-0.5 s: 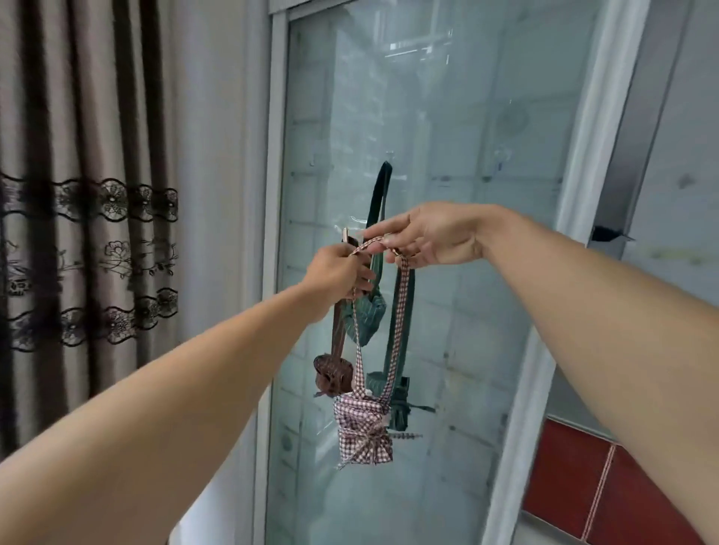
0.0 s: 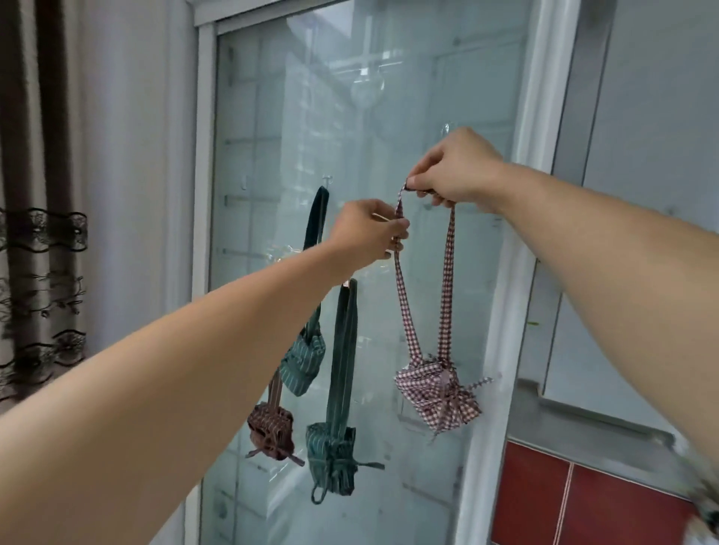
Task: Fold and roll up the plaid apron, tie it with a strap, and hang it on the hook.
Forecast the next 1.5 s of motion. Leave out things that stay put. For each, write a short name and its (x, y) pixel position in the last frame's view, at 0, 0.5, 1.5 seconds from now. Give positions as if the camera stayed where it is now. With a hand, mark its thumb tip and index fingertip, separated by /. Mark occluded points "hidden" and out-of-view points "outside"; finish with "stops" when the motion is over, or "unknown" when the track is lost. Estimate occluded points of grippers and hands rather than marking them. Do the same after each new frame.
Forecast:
rolled red and white plaid apron: (437, 392) (425, 377) (415, 396)
left hand: (405, 221)/(399, 223) (419, 210)/(418, 219) (450, 241)/(433, 245)
right hand: (410, 183)/(411, 184) (444, 174)/(438, 173) (429, 204)/(445, 171)

